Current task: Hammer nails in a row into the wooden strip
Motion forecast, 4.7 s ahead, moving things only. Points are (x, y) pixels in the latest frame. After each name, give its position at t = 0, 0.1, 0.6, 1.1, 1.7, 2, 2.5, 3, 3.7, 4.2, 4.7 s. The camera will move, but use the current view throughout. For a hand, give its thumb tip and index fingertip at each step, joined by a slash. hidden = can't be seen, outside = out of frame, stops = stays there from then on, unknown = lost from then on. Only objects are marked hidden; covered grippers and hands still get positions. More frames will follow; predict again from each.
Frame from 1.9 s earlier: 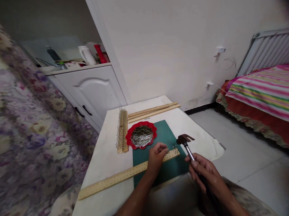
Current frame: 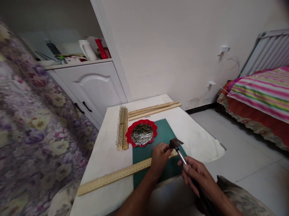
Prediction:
claw hammer with black handle: (186, 165) (185, 166) (191, 162) (190, 161) (189, 162) (189, 162) (192, 164) (196, 164) (196, 163) (196, 163) (189, 171)
steel nail: hidden hidden hidden hidden hidden hidden hidden (180, 165) (170, 152) (172, 151) (171, 153)
left hand: (172, 150)/(172, 152) (171, 150)/(173, 152) (160, 154)/(162, 153) (149, 138)/(148, 139) (145, 138)/(145, 138) (143, 138)/(143, 139) (172, 164)/(173, 165) (179, 169)/(177, 171) (170, 152)/(172, 155) stops
right hand: (184, 163)/(179, 164) (184, 164)/(179, 165) (189, 160)/(184, 160) (189, 161)/(184, 162) (187, 161)/(183, 163) (187, 161)/(183, 162) (183, 161)/(184, 156) (186, 159)/(188, 156) (188, 158)/(189, 156) (189, 159)/(188, 157) (187, 169)/(182, 170)

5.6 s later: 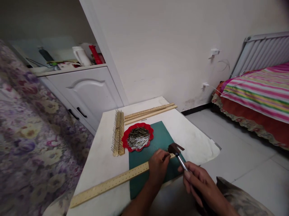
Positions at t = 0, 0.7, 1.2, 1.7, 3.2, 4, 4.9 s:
claw hammer with black handle: (187, 172) (184, 173) (188, 167) (189, 163) (177, 159) (184, 164) (193, 165)
long wooden strip with holes: (127, 175) (127, 175) (126, 176) (127, 173) (130, 170) stops
steel nail: hidden hidden hidden hidden hidden (173, 169) (165, 147)
left hand: (168, 156)/(170, 159) (167, 158)/(168, 161) (162, 161)/(163, 158) (156, 163)/(157, 157) (140, 144)/(141, 146) (170, 171)/(170, 173) (165, 147)/(166, 149)
right hand: (185, 170)/(180, 172) (182, 172)/(177, 174) (187, 166)/(181, 166) (188, 161)/(183, 161) (171, 159)/(171, 157) (176, 164)/(177, 160) (186, 161)/(185, 158)

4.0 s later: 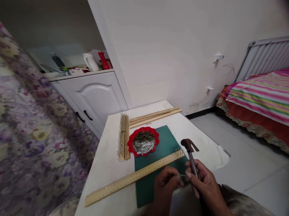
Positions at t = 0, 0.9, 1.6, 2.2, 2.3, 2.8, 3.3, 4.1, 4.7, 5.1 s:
claw hammer with black handle: (195, 171) (204, 172) (195, 170) (186, 169) (185, 169) (193, 166) (191, 167) (191, 167) (193, 173) (189, 188)
steel nail: (182, 176) (172, 152) (173, 152) (171, 153) (171, 153) (172, 154) hidden hidden hidden hidden
steel nail: hidden hidden hidden hidden hidden hidden hidden hidden (164, 155) (176, 176)
left hand: (180, 178)/(180, 180) (172, 152)/(174, 154) (173, 153)/(175, 154) (172, 154)/(174, 156) (172, 154)/(174, 155) (172, 156)/(173, 155) (149, 149)/(149, 150) (151, 146)/(151, 147) (164, 154)/(164, 151) (174, 174)/(171, 172)
right hand: (186, 171)/(187, 166) (197, 168)/(195, 165) (193, 169)/(187, 168) (184, 167)/(180, 167) (184, 167)/(179, 167) (191, 165)/(186, 163) (189, 167)/(184, 165) (189, 167)/(184, 166) (183, 168)/(183, 162) (179, 180)/(179, 175)

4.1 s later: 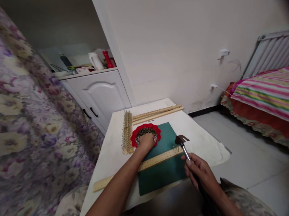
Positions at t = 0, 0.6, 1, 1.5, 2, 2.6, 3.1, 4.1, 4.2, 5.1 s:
claw hammer with black handle: (189, 160) (191, 165) (187, 178) (178, 210) outside (209, 171) (208, 161) (198, 168) stops
steel nail: hidden (165, 149) (174, 168) hidden hidden (172, 150) (175, 148) stops
left hand: (153, 141)/(153, 142) (165, 148)/(164, 145) (173, 165)/(170, 163) (167, 207)/(171, 213) (150, 189)/(151, 188) (171, 151)/(173, 152) (175, 149)/(176, 150) stops
right hand: (187, 159)/(183, 159) (182, 160)/(182, 155) (177, 171)/(178, 167) (169, 203)/(172, 202) (177, 206)/(175, 204) (205, 158)/(199, 156) (204, 151)/(199, 151) (195, 162)/(189, 161) (192, 162)/(186, 162) (193, 161)/(188, 160)

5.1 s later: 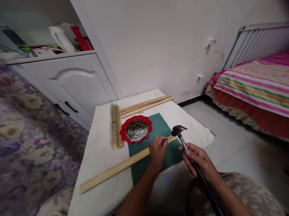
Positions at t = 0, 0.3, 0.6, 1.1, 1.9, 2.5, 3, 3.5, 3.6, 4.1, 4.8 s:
claw hammer with black handle: (188, 154) (185, 156) (182, 157) (181, 157) (186, 151) (187, 149) (186, 150) (185, 154) (184, 154) (187, 155) (186, 154)
steel nail: hidden hidden hidden hidden hidden hidden hidden hidden (167, 149) (174, 156) (159, 142)
left hand: (166, 140)/(168, 141) (167, 140)/(168, 141) (166, 141)/(168, 143) (165, 142)/(167, 144) (149, 157)/(150, 150) (139, 136)/(139, 136) (139, 134)/(139, 136) (155, 148)/(156, 151) (162, 154)/(164, 157) (170, 157)/(169, 158) (158, 142)/(159, 144)
right hand: (186, 149)/(181, 148) (183, 151)/(178, 151) (180, 152)/(175, 153) (178, 153)/(174, 154) (184, 149)/(179, 148) (186, 148)/(180, 147) (185, 148)/(179, 147) (177, 152)/(177, 148) (177, 151)/(177, 147) (179, 152)/(179, 148) (181, 150)/(180, 148)

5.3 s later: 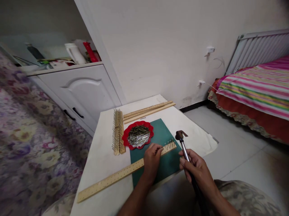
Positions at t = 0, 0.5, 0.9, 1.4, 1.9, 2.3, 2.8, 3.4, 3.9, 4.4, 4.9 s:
claw hammer with black handle: (187, 160) (187, 161) (186, 161) (181, 166) (175, 166) (177, 165) (176, 166) (175, 166) (180, 165) (180, 165) (183, 165)
left hand: (161, 149)/(163, 150) (162, 148)/(163, 150) (162, 147)/(163, 149) (162, 148)/(163, 150) (161, 149)/(163, 152) (162, 149)/(164, 151) (162, 149)/(164, 151) (161, 150)/(163, 152) (144, 146)/(147, 145) (141, 141)/(142, 142) (154, 152)/(156, 156)
right hand: (182, 157)/(181, 155) (180, 158)/(179, 156) (180, 159)/(179, 157) (175, 164)/(173, 162) (171, 165)/(169, 163) (172, 165)/(169, 163) (172, 165)/(169, 162) (170, 166)/(169, 164) (176, 165)/(173, 163) (175, 163)/(173, 162) (174, 162)/(174, 158)

